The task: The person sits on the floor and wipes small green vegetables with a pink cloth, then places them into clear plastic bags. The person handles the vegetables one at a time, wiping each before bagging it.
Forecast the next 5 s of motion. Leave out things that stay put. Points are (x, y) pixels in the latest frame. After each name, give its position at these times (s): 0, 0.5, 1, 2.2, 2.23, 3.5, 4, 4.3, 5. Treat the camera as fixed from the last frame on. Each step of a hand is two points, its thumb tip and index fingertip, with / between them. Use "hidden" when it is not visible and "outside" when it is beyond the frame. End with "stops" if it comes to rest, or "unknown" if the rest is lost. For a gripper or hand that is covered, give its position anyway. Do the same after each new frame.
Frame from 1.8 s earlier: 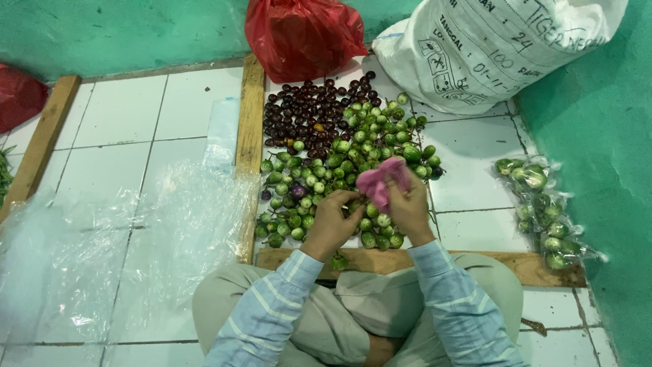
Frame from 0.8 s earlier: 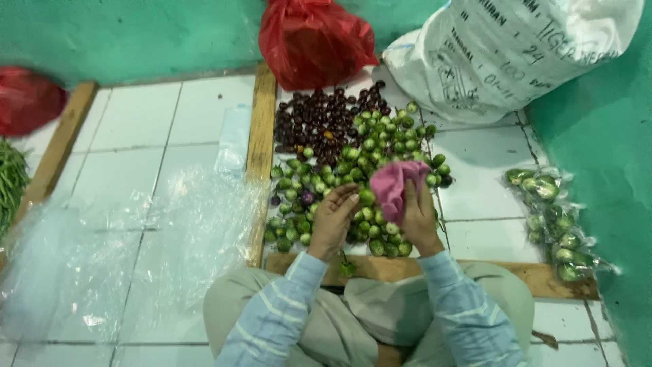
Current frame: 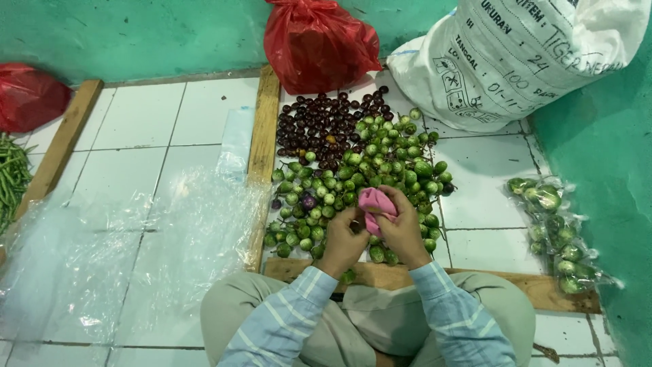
pink cloth: (376, 207) (369, 209) (370, 201) (400, 196) (399, 195) (405, 197) (395, 187) (394, 184) (376, 197)
small round green eggplant: (367, 214) hidden hidden hidden hidden (332, 272) stops
left hand: (375, 220)/(373, 216) (362, 207)/(364, 206) (359, 206)/(358, 202) (325, 256)/(323, 267) (326, 257)/(323, 268) (338, 221)/(328, 221) (336, 192)/(331, 179) (332, 191)/(330, 178) (370, 213)/(374, 195)
right hand: (371, 213)/(377, 188) (364, 216)/(371, 193) (366, 203)/(370, 212) (401, 189)/(396, 202) (400, 190)/(396, 203) (415, 182)/(410, 183) (404, 174)/(398, 176) (403, 176)/(399, 176) (359, 200)/(365, 196)

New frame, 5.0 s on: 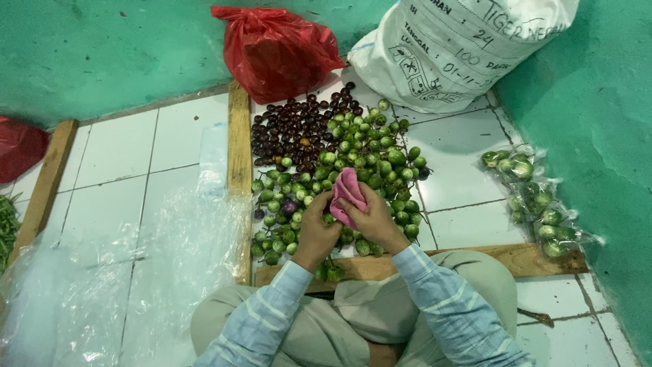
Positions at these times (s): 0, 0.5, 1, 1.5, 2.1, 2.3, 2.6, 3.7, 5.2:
pink cloth: (347, 195) (360, 186) (345, 201) (347, 201) (351, 191) (345, 202) (363, 186) (344, 207) (340, 211)
small round green eggplant: hidden (330, 197) (339, 206) hidden hidden hidden (342, 204) hidden hidden
left hand: (344, 211)/(345, 194) (328, 207)/(328, 190) (343, 213)/(338, 195) (342, 210)/(342, 194) (338, 204)/(337, 189) (337, 209)/(333, 193) (337, 206)/(336, 197) (337, 206)/(341, 204) (333, 212)/(338, 210)
right hand: (330, 201)/(337, 195) (361, 183)/(355, 175) (340, 197)/(335, 208) (338, 201)/(337, 209) (342, 197)/(340, 176) (336, 206)/(340, 211) (364, 175)/(357, 178) (340, 213)/(342, 206) (340, 218)/(340, 208)

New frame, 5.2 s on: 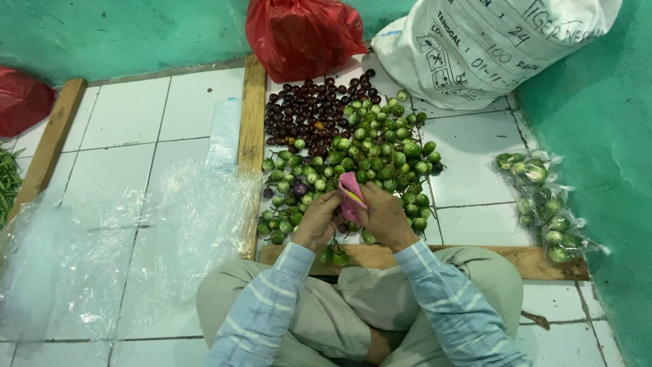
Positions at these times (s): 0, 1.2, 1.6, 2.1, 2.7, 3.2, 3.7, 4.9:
pink cloth: (351, 196) (388, 172) (387, 175) (388, 222) (377, 250) (375, 244) stops
small clear plastic bag: hidden hidden hidden hidden hidden (236, 213) (234, 212) (250, 191)
left hand: (345, 196)/(349, 194) (363, 241)/(352, 225) (358, 252)/(351, 249) (364, 249)/(354, 247) (332, 247)/(322, 238) (241, 235)/(233, 228) (238, 238)/(233, 233) (247, 239)/(234, 229)
right hand: (353, 202)/(353, 192) (378, 175)/(384, 178) (378, 176)/(382, 175) (382, 239)/(384, 230) (362, 228)/(363, 211) (264, 230)/(265, 225) (248, 220)/(256, 213) (262, 195)/(261, 196)

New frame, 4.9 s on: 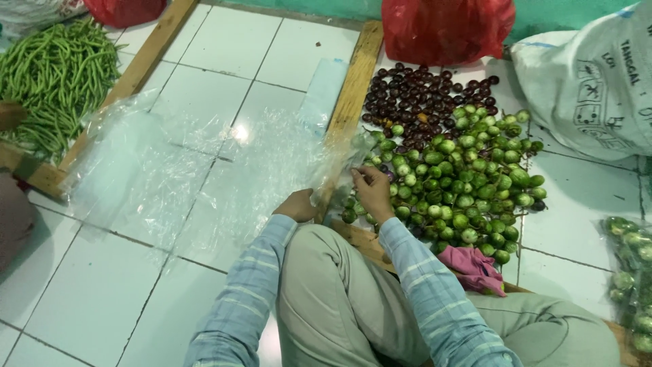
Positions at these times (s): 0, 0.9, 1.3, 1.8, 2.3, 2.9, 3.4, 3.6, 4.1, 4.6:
small round green eggplant: (430, 261) (430, 261) (430, 261) (429, 258) (428, 254) (493, 220) (461, 199) (454, 209) (449, 210) (445, 212)
small clear plastic bag: (344, 163) (393, 166) (442, 179) (447, 187) (443, 191) (455, 193) (462, 197) (461, 204) (457, 205) (454, 208)
left hand: (323, 208)/(309, 192) (384, 154)/(384, 154) (443, 191)/(451, 181) (438, 187)/(437, 189) (432, 187)/(433, 190) (443, 187)/(444, 190) (457, 189)/(460, 195) (453, 187)/(455, 193) (446, 188)/(450, 194) (443, 191)/(446, 195)
right hand: (356, 171)/(352, 171) (406, 172)/(410, 171) (457, 195)/(452, 192) (424, 263)/(431, 252) (423, 260)/(427, 252) (475, 216)/(490, 197) (463, 203)/(467, 188) (471, 201)/(470, 189) (413, 243)/(422, 239) (409, 247)/(409, 246)

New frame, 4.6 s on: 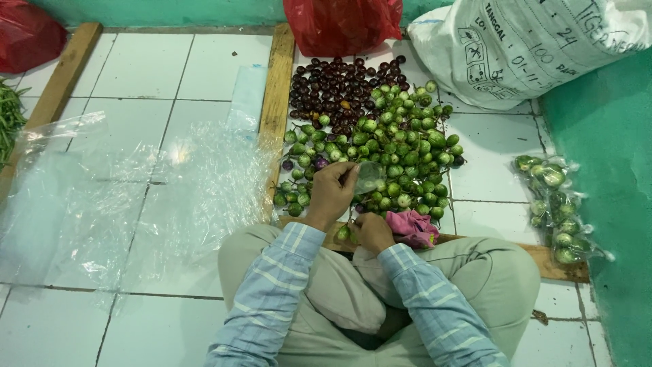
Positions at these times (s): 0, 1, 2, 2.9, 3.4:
small round green eggplant: (342, 233) (342, 233) (346, 231) (371, 185) (361, 194)
small round green eggplant: (366, 183) (363, 194) (364, 201) (361, 202) (359, 204)
small round green eggplant: (357, 234) (368, 183) (369, 198) (364, 196) (362, 200)
small clear plastic bag: (368, 177) (364, 187) (364, 195) stops
right hand: (353, 226)/(354, 225) (371, 179)/(370, 178) (341, 227)/(351, 227) (371, 191)/(373, 176) (366, 186)/(363, 181)

